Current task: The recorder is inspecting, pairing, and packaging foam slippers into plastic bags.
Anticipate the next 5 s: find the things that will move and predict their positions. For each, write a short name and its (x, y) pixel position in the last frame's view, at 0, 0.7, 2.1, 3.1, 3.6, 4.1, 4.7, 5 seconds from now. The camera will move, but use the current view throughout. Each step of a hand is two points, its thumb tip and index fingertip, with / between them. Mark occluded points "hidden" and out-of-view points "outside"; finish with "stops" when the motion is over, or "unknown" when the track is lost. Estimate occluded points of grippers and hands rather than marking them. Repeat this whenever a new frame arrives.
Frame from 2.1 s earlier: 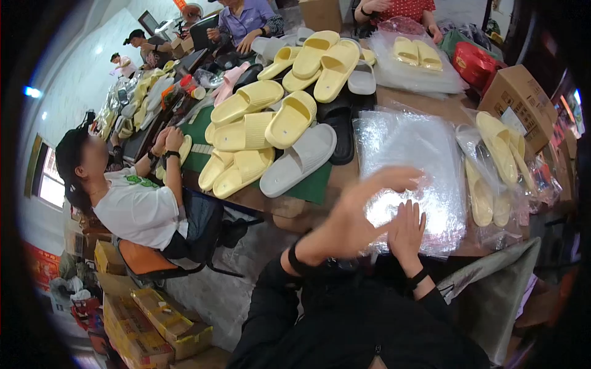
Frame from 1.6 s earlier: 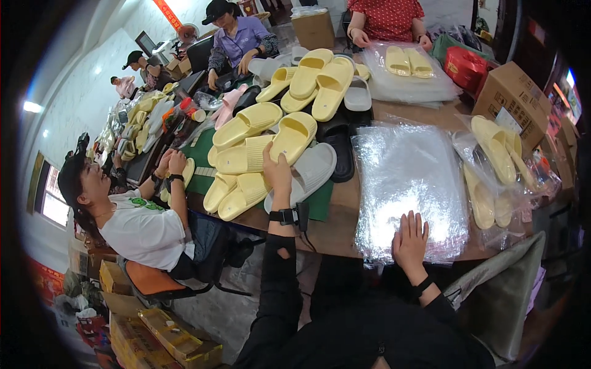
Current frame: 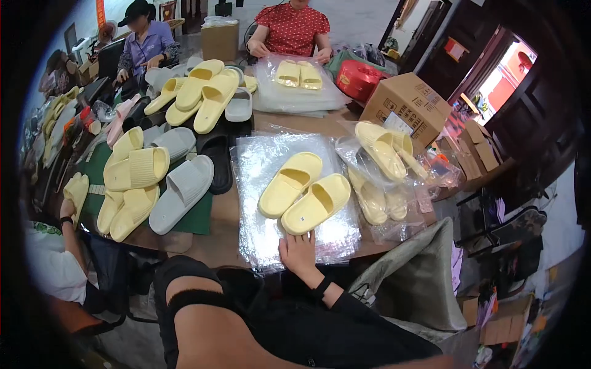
yellow foam slipper: (316, 204) (316, 204) (316, 204) (286, 241) (305, 216) (311, 207) (302, 226) (296, 240)
yellow foam slipper: (290, 184) (290, 184) (290, 184) (290, 184) (290, 184) (229, 235) (252, 306) (259, 310)
clear plastic bag: (295, 198) (295, 198) (295, 198) (295, 198) (295, 198) (295, 198) (295, 198) (287, 186)
left hand: (236, 337)/(271, 306) (169, 348)/(179, 315) unknown
right hand: (283, 241)/(290, 226) (284, 241)/(290, 223) (285, 242)/(290, 226) (314, 231)/(307, 221) (306, 188)/(308, 173) (308, 184)/(315, 177) (338, 224)/(332, 213) (334, 244)/(327, 230)

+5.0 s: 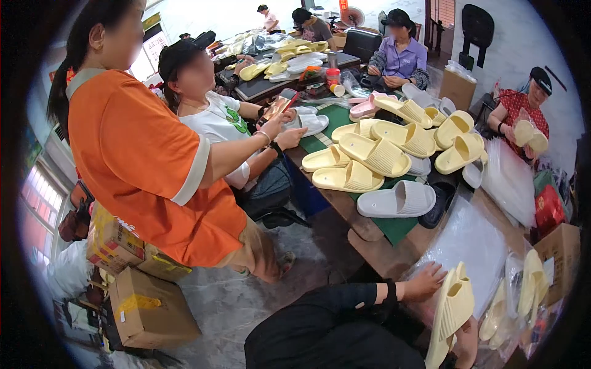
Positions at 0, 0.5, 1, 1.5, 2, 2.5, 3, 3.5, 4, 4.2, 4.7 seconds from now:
yellow foam slipper: (464, 297) (448, 320) (466, 308) (479, 305) (489, 292) (484, 278) (479, 281) (477, 275) stops
yellow foam slipper: (447, 316) (435, 329) (442, 325) (447, 314) (461, 291) (456, 276) (457, 276) (456, 268) stops
clear plastic bag: (462, 258) (465, 260) (465, 260) (462, 262) (460, 269) (460, 276) (464, 280) (461, 277) stops
left hand: (432, 292)/(444, 279) (439, 277)/(439, 275) (449, 280)/(455, 273) (450, 295)/(463, 286) (444, 319)/(462, 308) (446, 336)/(462, 331) (441, 334)/(450, 329) (434, 334)/(441, 330) stops
right hand: (454, 325)/(458, 312) (440, 341)/(441, 330) (455, 332)/(457, 322) (454, 324)/(461, 317) (459, 308)/(468, 298) (453, 316)/(464, 306) (458, 318)/(470, 308) (459, 311)/(471, 305) (440, 314)/(444, 312) stops

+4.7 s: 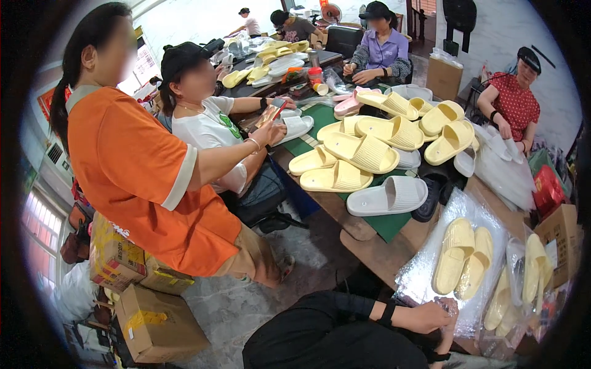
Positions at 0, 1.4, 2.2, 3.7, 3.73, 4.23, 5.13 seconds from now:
yellow foam slipper: (476, 263) (479, 263) (476, 269) (530, 229) (529, 226) stops
yellow foam slipper: (453, 256) (456, 265) (449, 267) (516, 233) (515, 232) (509, 227) (509, 227)
clear plastic bag: (459, 266) (466, 275) (461, 275) (527, 238) (527, 235) (521, 236) (521, 236)
left hand: (438, 326)/(442, 323) (474, 330)/(476, 325) (457, 332)/(458, 328) (430, 269)/(436, 258) (429, 268)/(434, 257) (443, 262)/(446, 251) (408, 191)/(401, 175)
right hand: (439, 308)/(442, 303) (468, 319)/(470, 307) (463, 316)/(462, 308) (544, 245)/(539, 240) (542, 245)/(537, 240) (492, 272)/(503, 259) (431, 291)/(438, 277)

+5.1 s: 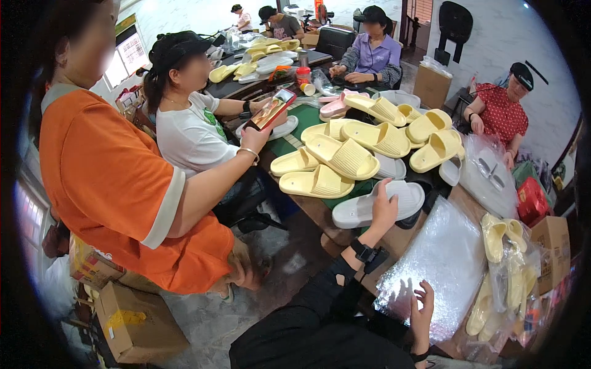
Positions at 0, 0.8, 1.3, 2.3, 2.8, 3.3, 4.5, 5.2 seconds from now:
grey foam slipper: (379, 205) (458, 271) (450, 285) (439, 291) (433, 281) (438, 281) (445, 313) (460, 302)
grey foam slipper: (389, 168) (438, 259) (451, 256) (451, 256) (451, 256) (444, 251) (447, 334) (432, 310)
left hand: (394, 197)/(388, 180) (464, 282)/(475, 267) (399, 334)/(407, 328) (408, 320)/(419, 305) (410, 317)/(419, 307) (407, 319)/(411, 308) (428, 288)/(438, 281) (435, 307)/(448, 295)
right hand: (415, 297)/(422, 283) (446, 295)/(460, 283) (450, 299)/(471, 298) (453, 295)/(469, 291) (435, 280)/(442, 268) (433, 262)/(443, 259) (435, 356)/(437, 337) (434, 315)/(446, 308)

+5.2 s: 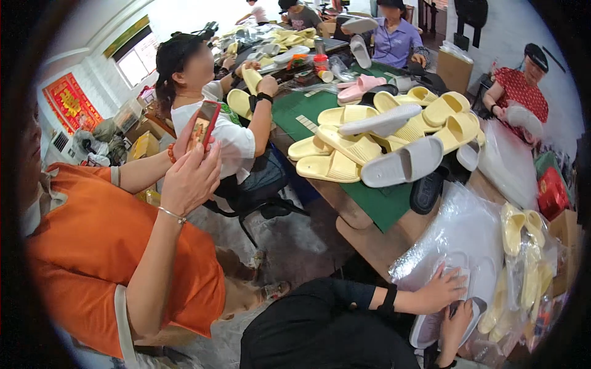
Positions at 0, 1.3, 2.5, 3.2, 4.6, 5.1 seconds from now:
grey foam slipper: (475, 297) (487, 263) (498, 349) hidden hidden hidden
grey foam slipper: (440, 303) (482, 242) hidden hidden hidden hidden
clear plastic bag: (450, 258) (464, 258) (486, 346) outside hidden hidden
left hand: (448, 300)/(462, 289) (417, 296)/(442, 276) (435, 322)/(443, 330) (428, 326)/(434, 331) (405, 362)/(410, 361) (390, 359)/(392, 358)
right hand: (446, 309)/(459, 302) (469, 250)/(484, 246) outside outside (415, 317)/(416, 307) outside

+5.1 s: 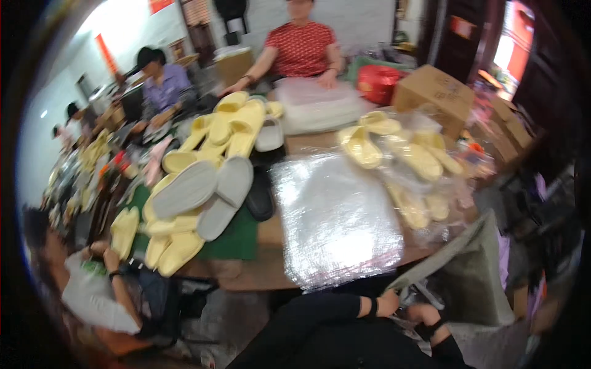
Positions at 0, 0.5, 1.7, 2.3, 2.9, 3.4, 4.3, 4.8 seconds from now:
yellow foam slipper: (380, 124) (380, 124) (377, 152) (368, 148) (436, 144) (473, 274) (434, 303) hidden
yellow foam slipper: (359, 147) (359, 147) (378, 188) (370, 186) (475, 215) (462, 283) (412, 283) (420, 280)
clear plastic bag: (378, 141) (378, 141) (387, 172) (380, 168) (458, 194) (473, 283) (421, 294) (422, 288)
bagged pair of yellow slippers: (425, 154) (425, 154) (425, 154) (422, 149) (486, 128) (479, 280) (438, 310) hidden
grey-green woven sack: (457, 275) (465, 277) (450, 291) (450, 283) (421, 302) (455, 276) (469, 282) (470, 282)
left hand: (389, 308)/(390, 305) (382, 310)/(381, 308) (386, 309)/(383, 308) (384, 308)/(381, 307) (389, 311)/(398, 301) (381, 311)/(380, 309) (397, 295)/(400, 295) (398, 289)/(401, 288)
right hand: (405, 315)/(409, 315) (373, 196)/(366, 161) (432, 192)/(426, 177) (430, 170)/(421, 162) (532, 184)/(530, 173) (498, 306)/(506, 298) (415, 298)/(421, 295) (448, 238)/(463, 224)

